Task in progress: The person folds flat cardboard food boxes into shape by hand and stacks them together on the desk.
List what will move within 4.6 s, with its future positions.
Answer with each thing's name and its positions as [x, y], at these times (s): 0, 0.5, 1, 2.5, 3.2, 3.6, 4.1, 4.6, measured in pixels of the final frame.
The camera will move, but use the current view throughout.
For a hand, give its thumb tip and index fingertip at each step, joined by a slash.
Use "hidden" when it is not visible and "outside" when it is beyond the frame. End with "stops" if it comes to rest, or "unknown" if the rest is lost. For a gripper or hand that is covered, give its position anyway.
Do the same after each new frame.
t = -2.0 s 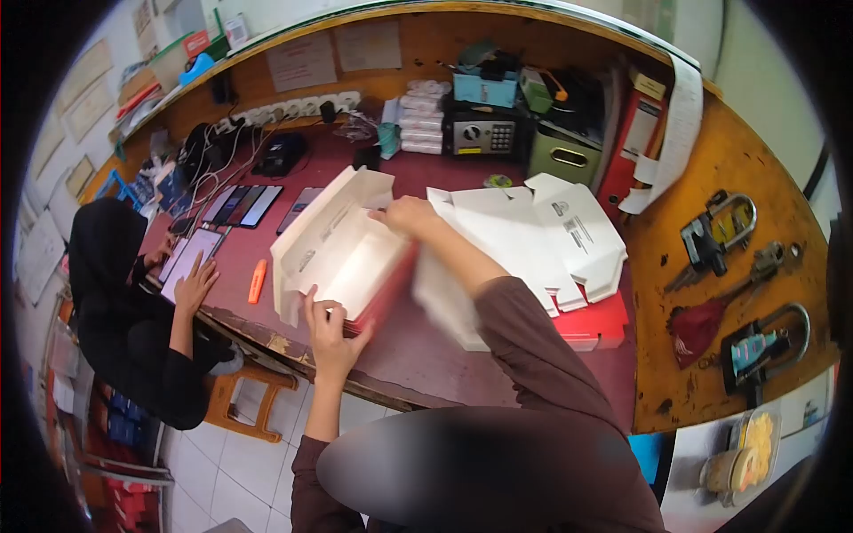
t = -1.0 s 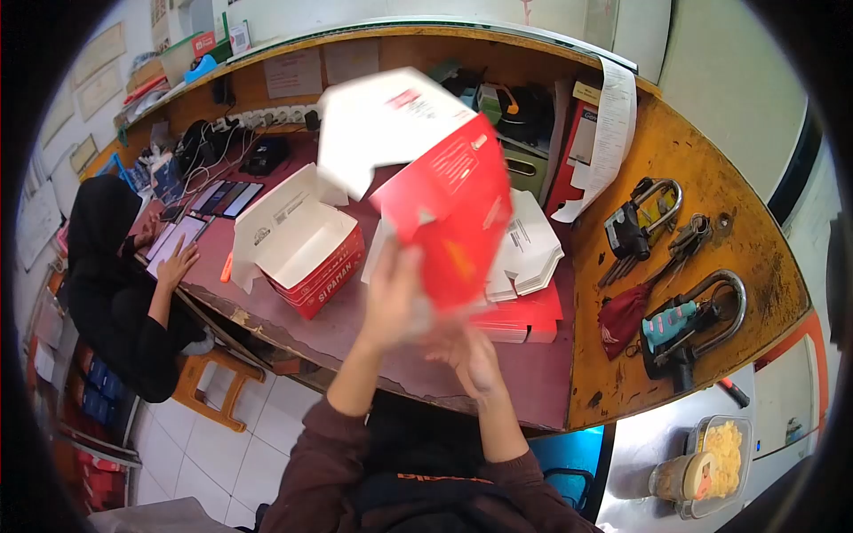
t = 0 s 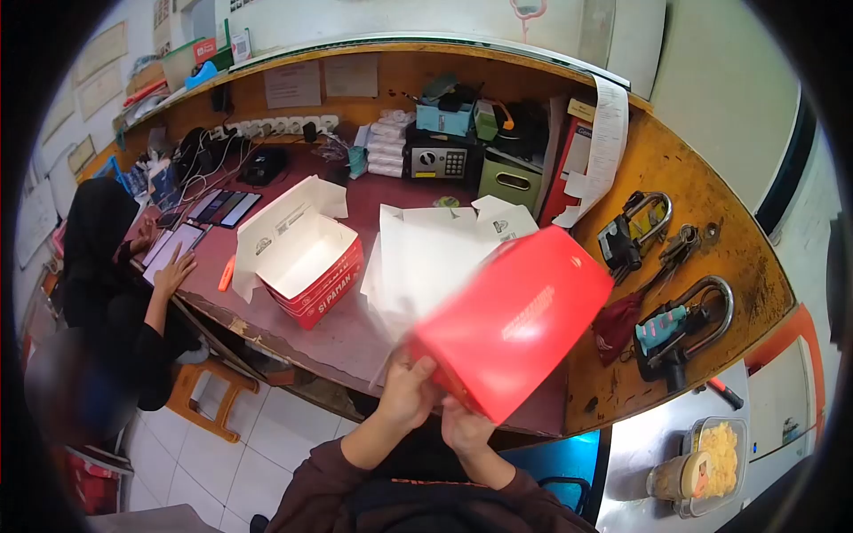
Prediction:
red and white cardboard food box: [507, 320] [437, 364] [477, 322] [453, 295] [440, 321] [322, 248] [285, 234] [289, 244]
left hand: [420, 358]/[434, 323] [348, 330]/[376, 312] [383, 351]/[428, 349] [426, 348]/[431, 328] [383, 362]/[357, 339] [293, 321]/[291, 297] [283, 306]/[282, 299] [292, 310]/[296, 303]
right hand: [445, 397]/[485, 364] [544, 365]/[510, 344] [485, 377]/[512, 351] [474, 352]/[485, 332] [419, 349]/[429, 308] [320, 330]/[332, 327] [288, 283]/[302, 274] [293, 289]/[295, 283]

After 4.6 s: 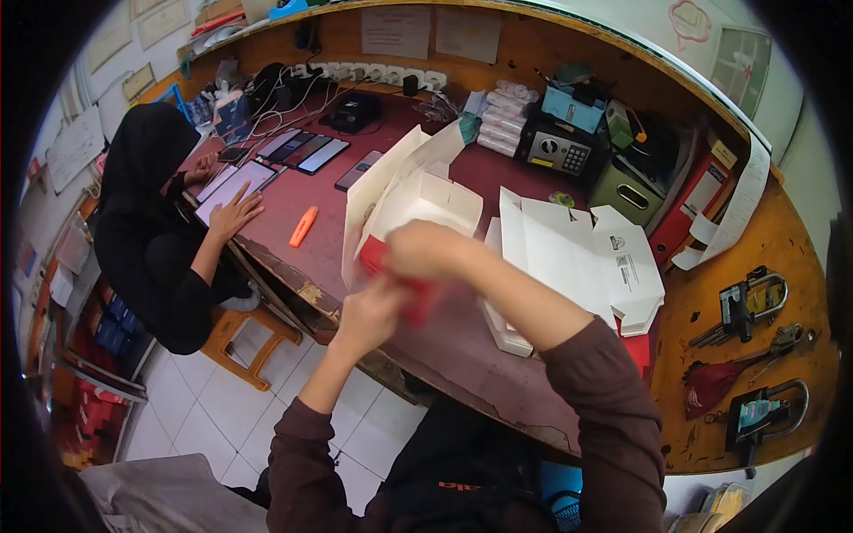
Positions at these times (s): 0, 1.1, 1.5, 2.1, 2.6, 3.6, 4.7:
red and white cardboard food box: [576, 260] [576, 260] [576, 260] [603, 276] [633, 239] [683, 372] [654, 336]
left hand: [400, 300]/[407, 293] [413, 295]/[390, 287] [498, 319]/[499, 293] [588, 328]/[579, 308] [567, 302]/[569, 278] [603, 377]/[604, 330] [595, 408]/[597, 435]
right hand: [407, 275]/[408, 267] [438, 189]/[448, 195] [551, 154]/[528, 163] [591, 353]/[582, 345] [615, 357]/[600, 351] [655, 421]/[684, 395] [655, 406]/[659, 379]

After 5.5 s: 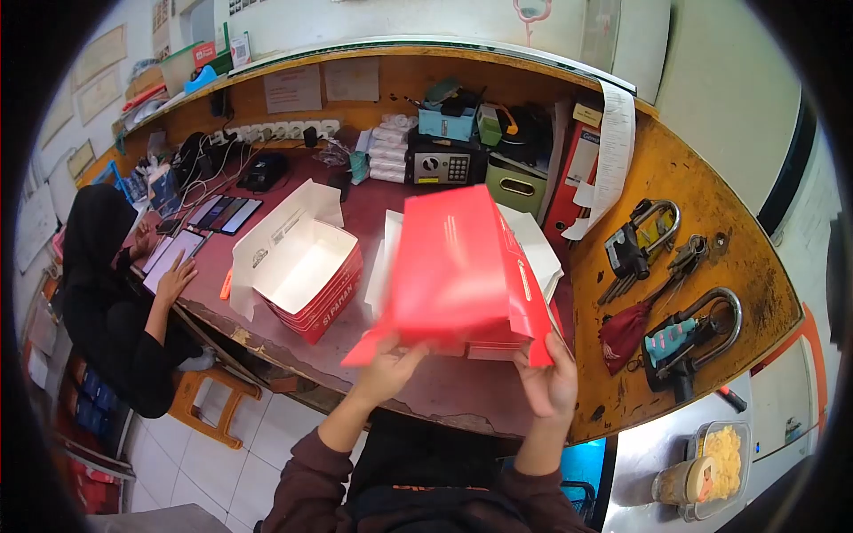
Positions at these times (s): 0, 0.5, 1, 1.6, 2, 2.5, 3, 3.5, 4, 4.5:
red and white cardboard food box: [456, 273] [465, 300] [477, 302] [466, 327] [315, 270] [255, 248] [245, 255] [247, 259] [274, 252] [293, 242]
left hand: [426, 337]/[428, 325] [447, 342]/[446, 329] [403, 329]/[429, 316] [432, 374]/[412, 351] [319, 330]/[311, 301] [281, 323]/[283, 318] [279, 321]/[282, 317] [264, 314]/[259, 297] [300, 315]/[272, 288] [312, 307]/[284, 297]
right hand: [557, 335]/[539, 313] [521, 342]/[528, 346] [493, 341]/[534, 313] [463, 347]/[485, 317] [353, 348]/[357, 336] [284, 302]/[295, 290] [296, 311]/[298, 303] [273, 293]/[277, 290] [304, 214]/[326, 210] [323, 222]/[338, 219]

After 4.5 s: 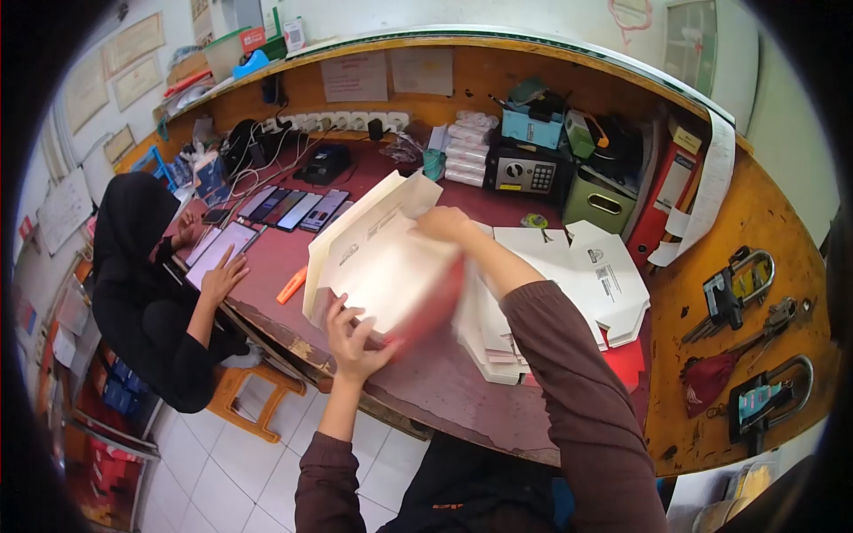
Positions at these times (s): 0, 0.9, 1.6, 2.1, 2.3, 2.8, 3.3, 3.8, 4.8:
red and white cardboard food box: [386, 264] [369, 255] stops
red and white cardboard food box: [573, 280] [573, 280] [577, 289] [565, 321] [594, 355] [630, 360] [575, 392] [621, 395] [582, 334]
left hand: [399, 334]/[368, 324] [409, 332]/[379, 317] [576, 293]/[569, 297] [580, 384]/[577, 359] [612, 416]/[616, 388] [585, 409]/[571, 360] [504, 350]/[519, 334] [550, 427]/[569, 401] [568, 401]/[570, 380]
right hand: [409, 232]/[424, 229] [501, 204]/[476, 213] [592, 384]/[567, 386] [656, 398]/[660, 384] [646, 418]/[655, 403] [643, 446]/[674, 407] [678, 414]/[652, 382] [645, 426]/[651, 403] [615, 400]/[623, 378]

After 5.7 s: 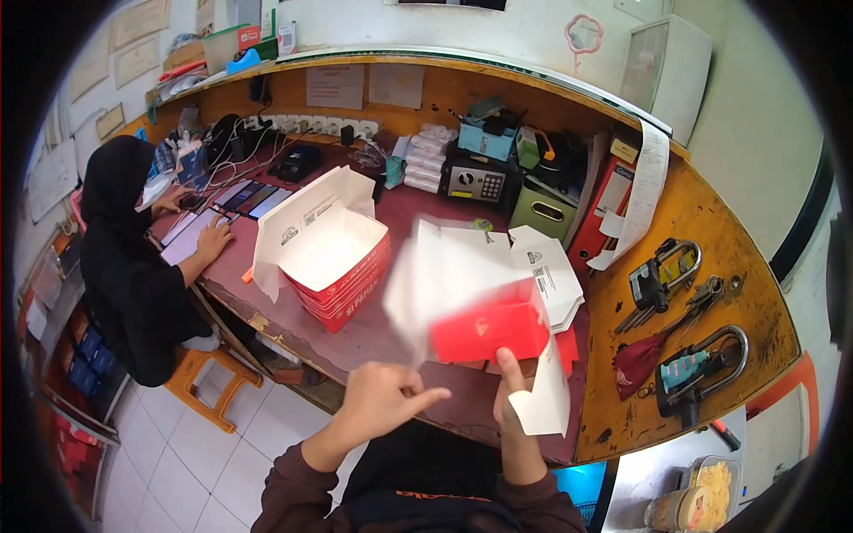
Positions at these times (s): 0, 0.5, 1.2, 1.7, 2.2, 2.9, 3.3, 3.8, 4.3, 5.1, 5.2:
red and white cardboard food box: [486, 320] [476, 311] [412, 279] [302, 224] [312, 230] [318, 241] [325, 238] stops
red and white cardboard food box: [513, 256] [513, 256] [513, 256] [513, 256] [513, 256] [513, 256] [513, 256] [513, 256] [493, 280] [559, 334] [568, 334]
left hand: [444, 405]/[428, 397] [432, 352]/[430, 350] [367, 307]/[378, 298] [300, 297]/[301, 289] [308, 296]/[312, 291] [292, 289]/[289, 271] [333, 294]/[310, 278] [447, 329]/[452, 298] [486, 278]/[483, 278] [505, 362]/[505, 333] [489, 354]/[498, 319]
right hand: [501, 354]/[530, 323] [491, 355]/[534, 319] [391, 350]/[407, 340] [308, 277]/[320, 268] [325, 289]/[336, 280] [305, 260]/[323, 263] [355, 211]/[369, 213] [438, 218]/[421, 218] [516, 349]/[494, 352] [559, 363]/[566, 357] [559, 367]/[561, 356]

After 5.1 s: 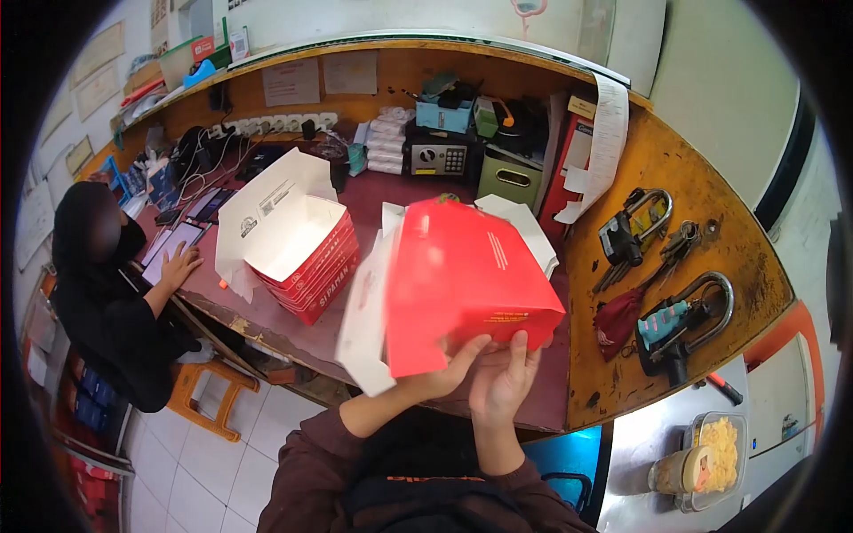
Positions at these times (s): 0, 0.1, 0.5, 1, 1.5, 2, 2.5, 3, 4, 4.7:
red and white cardboard food box: [460, 286] [455, 282] [513, 300] [448, 329] [489, 304] [441, 262] [443, 286] [444, 271] [434, 266] [282, 220]
left hand: [468, 331]/[464, 302] [447, 324]/[454, 287] [442, 330]/[453, 297] [359, 281]/[382, 275] [411, 337]/[454, 323] [425, 324]/[424, 295] [435, 310]/[434, 297] [415, 299]/[433, 289] [368, 298]/[362, 274] [265, 289]/[268, 281]
right hand: [522, 327]/[530, 321] [524, 331]/[525, 320] [459, 371]/[507, 332] [557, 342]/[532, 324] [513, 336]/[524, 312] [522, 320]/[521, 302] [481, 320]/[490, 289] [475, 312]/[478, 293] [373, 331]/[378, 291] [268, 263]/[286, 253]

